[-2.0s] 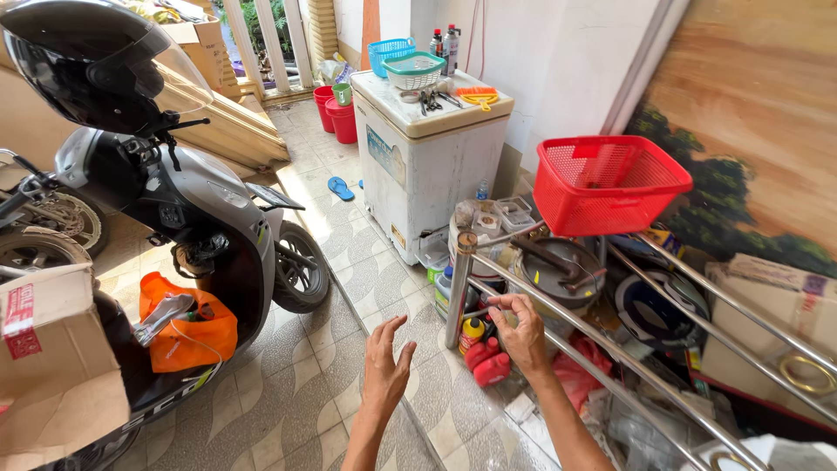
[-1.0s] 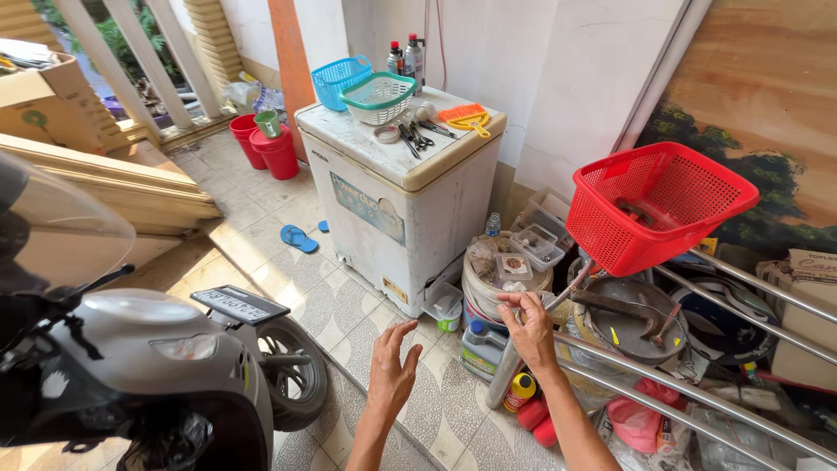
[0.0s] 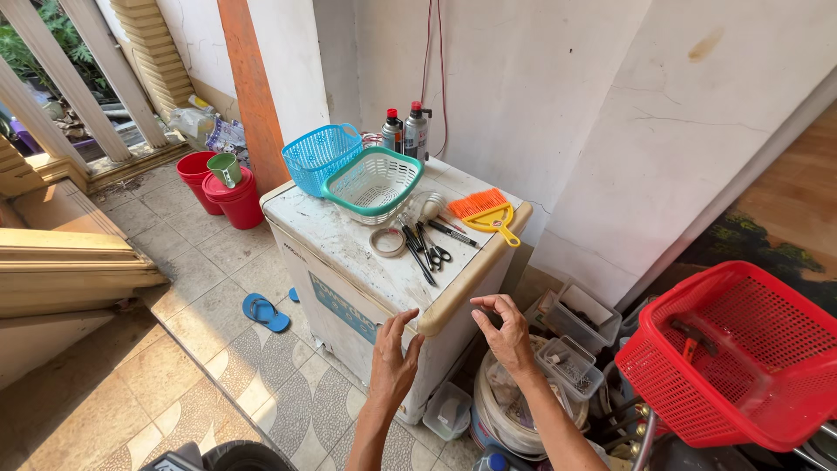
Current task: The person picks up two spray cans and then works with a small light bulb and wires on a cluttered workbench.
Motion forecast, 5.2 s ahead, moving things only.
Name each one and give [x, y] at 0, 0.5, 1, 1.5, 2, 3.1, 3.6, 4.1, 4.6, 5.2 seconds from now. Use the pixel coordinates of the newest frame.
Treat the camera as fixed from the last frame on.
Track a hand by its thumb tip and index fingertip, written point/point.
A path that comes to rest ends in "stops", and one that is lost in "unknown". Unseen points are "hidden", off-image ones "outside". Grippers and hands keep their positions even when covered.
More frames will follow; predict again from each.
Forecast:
silver and orange spray can with red cap: [392, 133] [392, 133] [392, 133] [392, 133] [394, 146] [416, 121] [515, 134] [638, 276] outside outside
white and black spray can with red cap: [416, 133] [416, 133] [416, 133] [416, 133] [416, 133] [457, 124] [547, 166] [678, 380] outside outside
left hand: [421, 336]/[415, 310] [391, 251]/[389, 229] [387, 211]/[384, 189] [387, 166]/[376, 141] [396, 163]/[390, 137] [423, 135]/[414, 108] [520, 144]/[531, 116] [643, 301]/[679, 260] outside outside
right hand: [476, 311]/[476, 302] [437, 247]/[440, 240] [429, 211]/[434, 201] [417, 167]/[438, 154] [418, 171]/[450, 153] [453, 134]/[480, 130] [550, 185]/[604, 177] [673, 399]/[773, 428] outside unknown

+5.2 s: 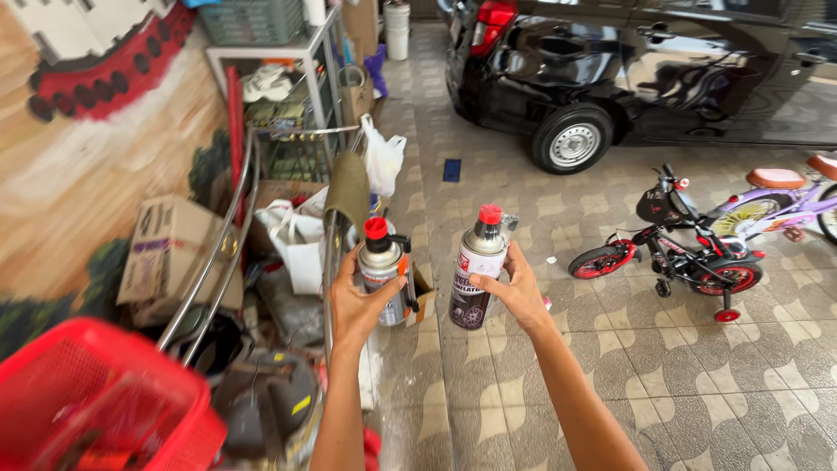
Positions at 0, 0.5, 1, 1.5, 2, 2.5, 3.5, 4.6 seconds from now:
silver and orange spray can with red cap: [383, 272] [393, 211] [445, 181] [481, 168] [476, 146] [478, 114] [474, 84] [414, 56]
white and black spray can with red cap: [477, 270] [477, 213] [514, 183] [537, 170] [530, 145] [521, 111] [503, 68] [431, 45]
left hand: [402, 281]/[371, 244] [407, 220]/[385, 191] [458, 197]/[436, 168] [493, 184]/[472, 160] [485, 161]/[468, 139] [483, 124]/[471, 107] [473, 90]/[466, 84] [416, 62]/[406, 58]
right hand: [473, 279]/[485, 242] [471, 223]/[487, 194] [503, 196]/[524, 162] [526, 187]/[541, 154] [520, 159]/[533, 132] [518, 118]/[520, 105] [509, 67]/[491, 72] [434, 48]/[421, 50]

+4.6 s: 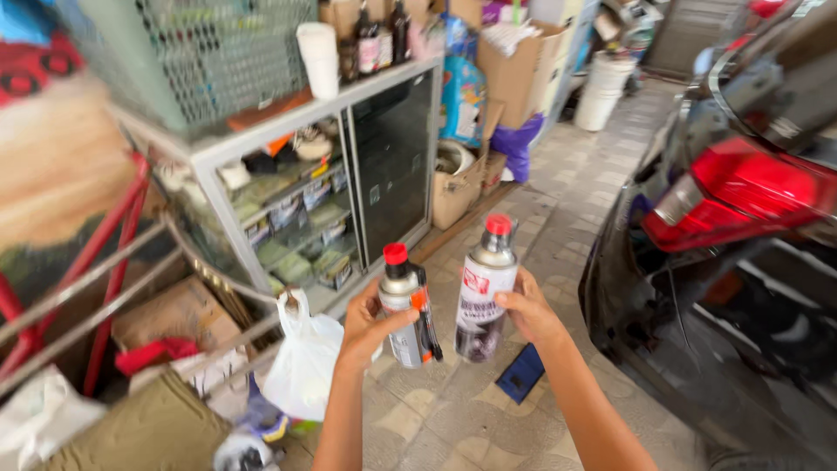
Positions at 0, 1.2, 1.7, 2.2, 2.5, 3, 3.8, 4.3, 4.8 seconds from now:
silver and orange spray can with red cap: [407, 309] [388, 271] [354, 252] [328, 229] [317, 231] [323, 243] [333, 309] [333, 328] [332, 335]
white and black spray can with red cap: [485, 292] [425, 229] [388, 212] [348, 189] [329, 192] [327, 219] [330, 288] [330, 304] [313, 269]
left hand: [415, 316]/[409, 282] [406, 271]/[373, 250] [373, 250]/[339, 233] [343, 225]/[307, 221] [333, 225]/[298, 229] [338, 235]/[306, 242] [340, 300]/[319, 312] [343, 321]/[320, 331] [340, 327]/[320, 337]
right hand: [497, 297]/[483, 261] [428, 236]/[418, 204] [390, 220]/[382, 191] [350, 195]/[339, 175] [335, 197]/[319, 182] [332, 226]/[319, 212] [337, 298]/[324, 281] [336, 314]/[325, 297] [318, 279]/[309, 258]

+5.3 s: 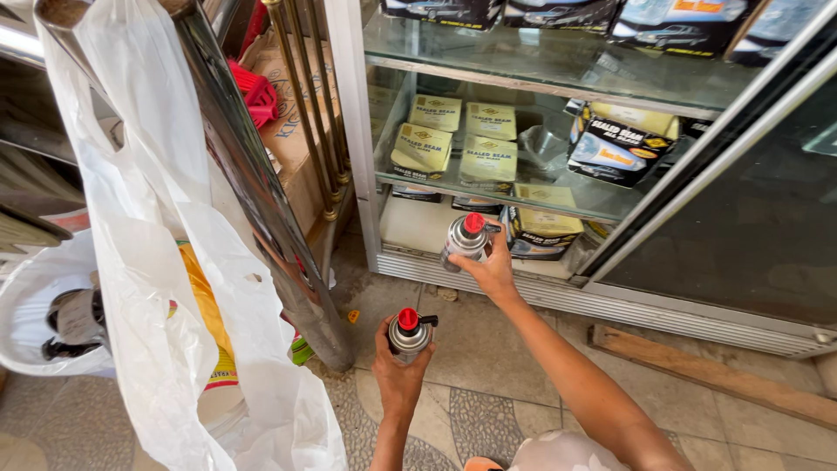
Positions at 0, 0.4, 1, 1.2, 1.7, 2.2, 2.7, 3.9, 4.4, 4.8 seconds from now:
silver and orange spray can with red cap: [408, 336] [411, 333] [414, 330] [414, 329] [412, 325] [410, 317] [412, 307] [418, 305] [412, 281] [464, 285]
white and black spray can with red cap: [466, 242] [465, 221] [462, 226] [473, 196] [482, 158] [480, 159] [467, 217] [469, 211] [435, 186] [488, 185]
left hand: [432, 344]/[395, 317] [435, 341]/[398, 314] [440, 337]/[400, 309] [442, 338]/[401, 308] [439, 334]/[400, 304] [439, 328]/[401, 297] [439, 318]/[400, 288] [448, 319]/[408, 282] [439, 284]/[397, 259] [491, 290]/[438, 260]
right hand: [452, 259]/[478, 221] [450, 232]/[479, 204] [449, 244]/[478, 206] [462, 224]/[493, 176] [463, 167]/[503, 128] [458, 167]/[503, 138] [451, 238]/[477, 185] [453, 241]/[486, 174] [421, 213]/[445, 155] [472, 209]/[506, 157]

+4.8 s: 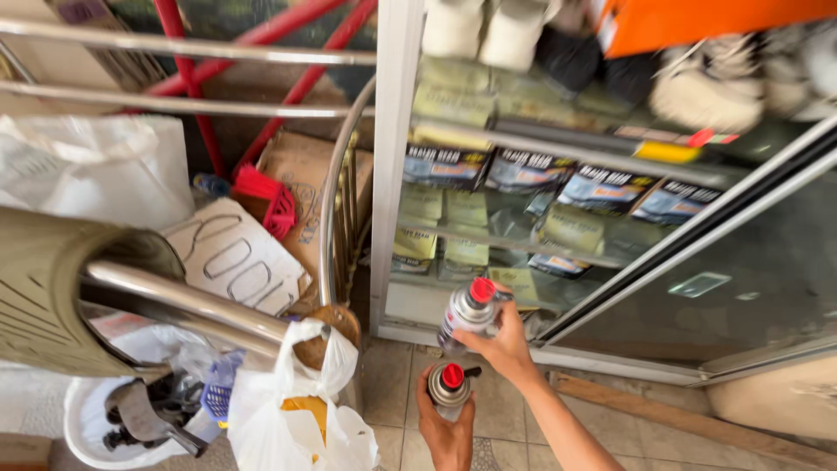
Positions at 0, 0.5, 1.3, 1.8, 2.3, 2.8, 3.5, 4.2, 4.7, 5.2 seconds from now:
silver and orange spray can with red cap: [450, 390] [535, 393] outside outside hidden hidden outside outside hidden hidden
white and black spray can with red cap: [468, 314] [641, 336] outside hidden hidden hidden hidden outside outside outside
left hand: [471, 395]/[429, 367] [580, 418]/[514, 350] outside unknown
right hand: [456, 336]/[481, 290] [620, 361]/[668, 304] outside unknown

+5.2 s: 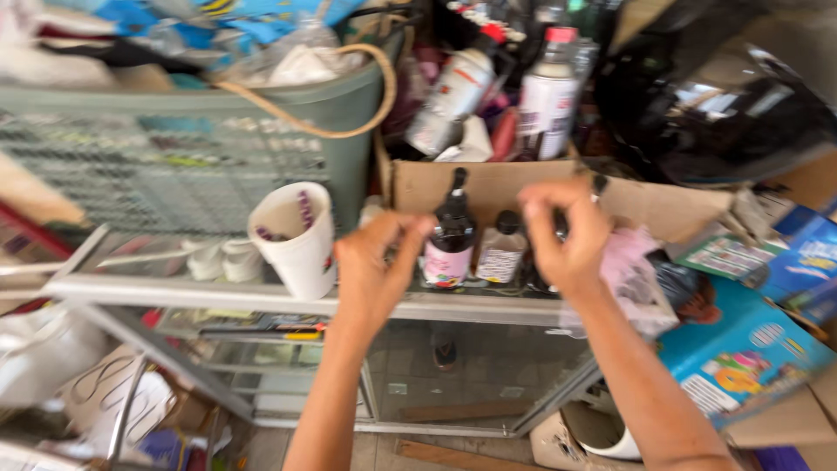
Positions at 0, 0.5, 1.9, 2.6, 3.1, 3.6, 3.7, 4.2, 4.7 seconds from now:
left hand: [423, 226]/[424, 221] [332, 392]/[334, 398] outside outside outside outside outside outside outside
right hand: [532, 201]/[535, 197] [344, 353]/[336, 352] [148, 455]/[140, 459] outside outside outside outside outside outside

